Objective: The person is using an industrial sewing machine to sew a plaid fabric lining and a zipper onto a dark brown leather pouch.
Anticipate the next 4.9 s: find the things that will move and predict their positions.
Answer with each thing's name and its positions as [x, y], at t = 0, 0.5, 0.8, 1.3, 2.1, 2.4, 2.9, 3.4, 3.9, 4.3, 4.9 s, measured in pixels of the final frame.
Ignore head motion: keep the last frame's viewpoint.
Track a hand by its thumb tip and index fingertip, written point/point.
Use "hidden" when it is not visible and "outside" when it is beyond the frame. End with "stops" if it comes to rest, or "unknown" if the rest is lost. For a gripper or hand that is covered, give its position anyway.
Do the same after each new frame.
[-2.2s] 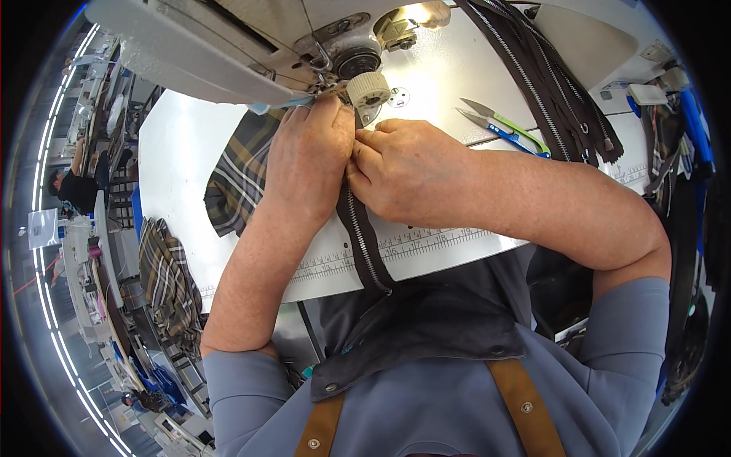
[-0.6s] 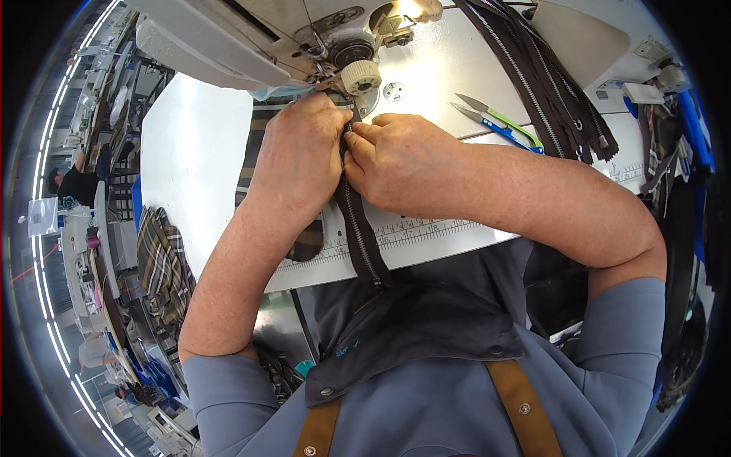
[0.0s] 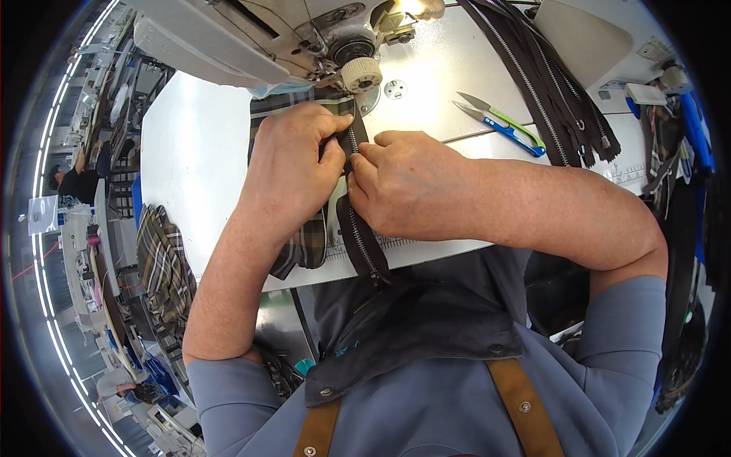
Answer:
plaid pouch panel with dark brown backing: [295, 183] [297, 186] [291, 154] [311, 162] [313, 161] [311, 156] [311, 157] [295, 126] [266, 104] [262, 105] [254, 108]
dark brown metal-toothed zipper: [353, 208] [354, 203] [358, 206] [375, 189] [380, 191] [378, 189] [381, 187] [366, 151] [353, 151] [355, 135] [351, 132]
left hand: [331, 143]/[341, 125] [337, 130]/[344, 110] [332, 194]/[345, 130] [344, 227]/[360, 188] [343, 222]/[367, 196] [338, 222]/[364, 196] [354, 221]/[374, 194] [349, 166]/[360, 142] [339, 126]/[345, 107] [332, 135]/[340, 122] [336, 129]/[342, 119]
right hand: [387, 199]/[382, 186] [384, 187]/[384, 176] [392, 195]/[385, 179] [405, 263]/[386, 238] [409, 263]/[389, 241] [408, 265]/[391, 243] [406, 254]/[396, 233] [395, 196]/[383, 183] [377, 150]/[379, 144] [390, 168]/[396, 163] [384, 163]/[395, 161]

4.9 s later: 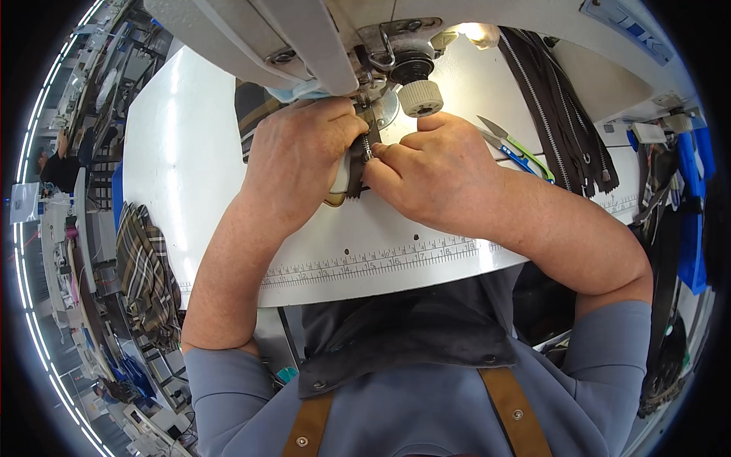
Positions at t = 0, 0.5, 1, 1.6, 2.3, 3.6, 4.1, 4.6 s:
plaid pouch panel with dark brown backing: [260, 109] [252, 103] [251, 107] [250, 128] [281, 120] [272, 92] [308, 108] [232, 107]
dark brown metal-toothed zipper: [364, 146] [361, 142] [361, 144] [369, 129] [360, 129] [353, 126] [350, 125] [360, 133]
left hand: [349, 141]/[355, 131] [329, 135]/[344, 115] [339, 138]/[360, 118] [348, 131]/[356, 116] [292, 182]/[284, 170] [334, 77]/[327, 59] [289, 115]/[305, 99] [323, 134]/[345, 111]
right hand: [395, 181]/[408, 180] [401, 174]/[408, 169] [399, 176]/[406, 172] [392, 162]/[396, 162] [394, 163]/[394, 156] [392, 164]/[396, 159] [395, 173]/[392, 160] [396, 177]/[391, 164]

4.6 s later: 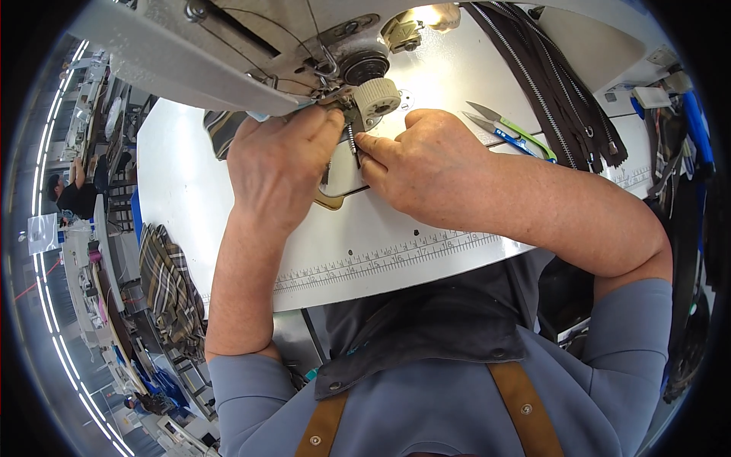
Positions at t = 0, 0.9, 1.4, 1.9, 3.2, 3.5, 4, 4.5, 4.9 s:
plaid pouch panel with dark brown backing: [226, 128] [233, 139] [240, 150] [236, 131] [243, 156] [235, 157] [244, 157] [253, 156] [250, 156]
dark brown metal-toothed zipper: [352, 135] [352, 150] [351, 153] [349, 142] [353, 160] [352, 156] [352, 161] [356, 168] [357, 165]
left hand: [317, 141]/[335, 116] [330, 148]/[348, 124] [345, 140]/[342, 120] [308, 150]/[309, 118] [338, 149]/[346, 130] [338, 139]/[340, 129] [342, 145]/[347, 134] [333, 168]/[356, 139] [341, 160]/[358, 136]
right hand: [393, 174]/[387, 162] [399, 179]/[391, 170] [396, 174]/[389, 159] [406, 177]/[404, 166] [388, 182]/[379, 155] [408, 182]/[404, 175] [407, 183]/[403, 178] [392, 182]/[405, 175] [403, 176]/[406, 170]

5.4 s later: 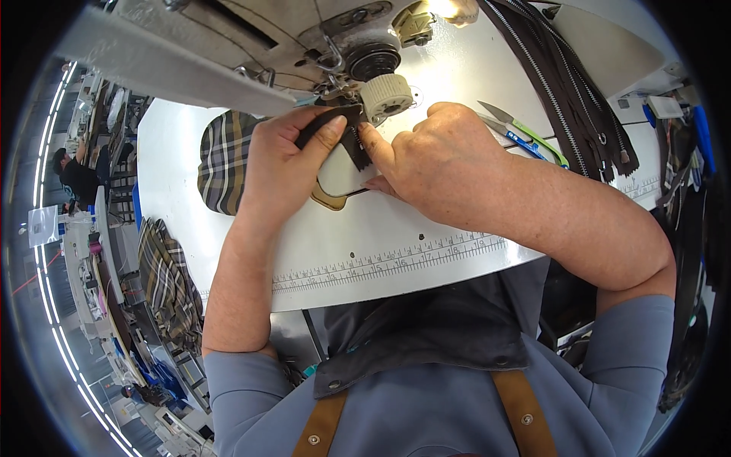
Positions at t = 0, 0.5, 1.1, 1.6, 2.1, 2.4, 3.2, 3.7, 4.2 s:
plaid pouch panel with dark brown backing: [234, 154] [228, 154] [243, 155] [228, 154] [226, 147] [228, 149] [249, 155] [236, 155] [247, 152]
dark brown metal-toothed zipper: [356, 139] [353, 147] [358, 154] [353, 145] [353, 144] [353, 144] [364, 154] [358, 149] [365, 154]
left hand: [343, 124]/[345, 115] [339, 117]/[343, 108] [338, 156]/[358, 126] [333, 119]/[338, 120] [333, 112]/[339, 109] [339, 120]/[341, 116] [345, 164]/[359, 127] [338, 142]/[340, 122] [336, 165]/[364, 128]
right hand: [400, 167]/[394, 142] [412, 172]/[406, 158] [410, 179]/[408, 173] [410, 172]/[401, 152] [411, 169]/[399, 147] [403, 177]/[392, 144] [399, 180]/[399, 153] [384, 186]/[376, 131] [390, 186]/[400, 151]

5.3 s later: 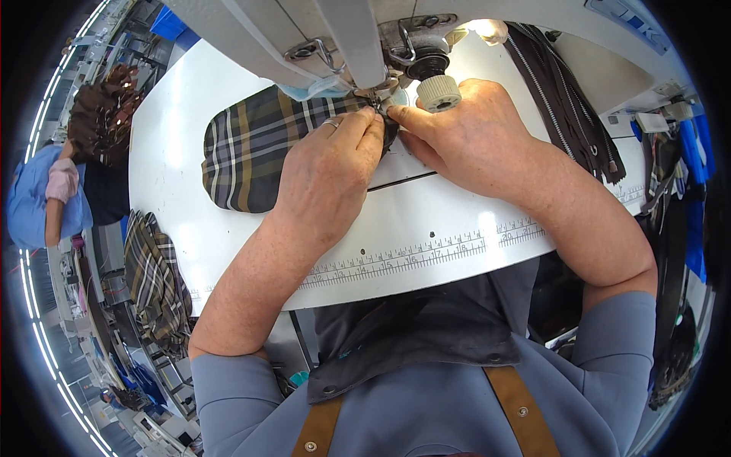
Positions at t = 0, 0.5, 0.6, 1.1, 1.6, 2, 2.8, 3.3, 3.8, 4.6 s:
plaid pouch panel with dark brown backing: [263, 146] [261, 143] [261, 142] [257, 140] [264, 146] [258, 148] [217, 383] [286, 391] [305, 380] [311, 354]
dark brown metal-toothed zipper: [388, 131] [387, 124] [387, 124] [385, 119] [388, 124] [389, 124] [216, 330] [368, 374] [398, 372] [398, 339]
left hand: [361, 146]/[374, 121] [360, 145]/[374, 120] [353, 150]/[378, 120] [352, 146]/[374, 119] [356, 153]/[378, 124] [356, 154]/[375, 126] [125, 358]/[121, 304] [256, 367]/[221, 322] [263, 357]/[241, 330] [275, 326]/[272, 294]
right hand: [415, 132]/[428, 127] [426, 97]/[448, 94] [429, 88]/[449, 85] [424, 76]/[447, 85] [426, 39]/[446, 88] [427, 77]/[464, 89] [258, 387]/[122, 421] [269, 372]/[251, 362] [299, 344]/[300, 315] [321, 323]/[317, 294]

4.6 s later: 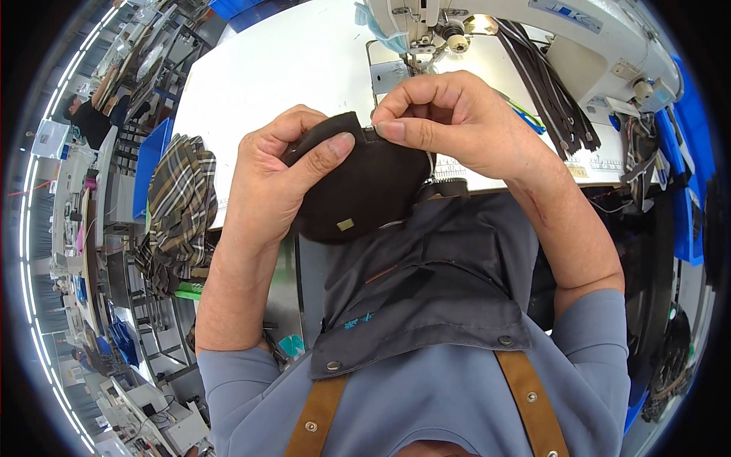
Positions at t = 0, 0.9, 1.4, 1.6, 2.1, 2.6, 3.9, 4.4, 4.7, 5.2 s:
plaid pouch panel with dark brown backing: [360, 183] [366, 182] [346, 168] [331, 144] [364, 143] [417, 185] [422, 178] [424, 182] [417, 185] [435, 174]
dark brown metal-toothed zipper: [432, 169] [434, 174] [412, 142] [375, 102] [381, 83] [356, 203] [361, 197] [359, 202] [358, 205] [368, 167]
left hand: [349, 135]/[345, 130] [359, 143]/[360, 139] [308, 114]/[315, 108] [249, 94]/[259, 87] [253, 161]/[230, 158] [379, 130]/[388, 108] [400, 160]/[398, 152] [395, 178]/[394, 168] [398, 176]/[396, 168] [414, 181]/[407, 169]
right hand: [386, 131]/[379, 130] [384, 131]/[390, 138] [421, 89]/[383, 107] [438, 100]/[387, 112] [433, 107]/[433, 79] [414, 142]/[415, 112] [421, 142]/[425, 137] [415, 143]/[421, 140] [407, 143]/[413, 141] [407, 138]/[411, 144]

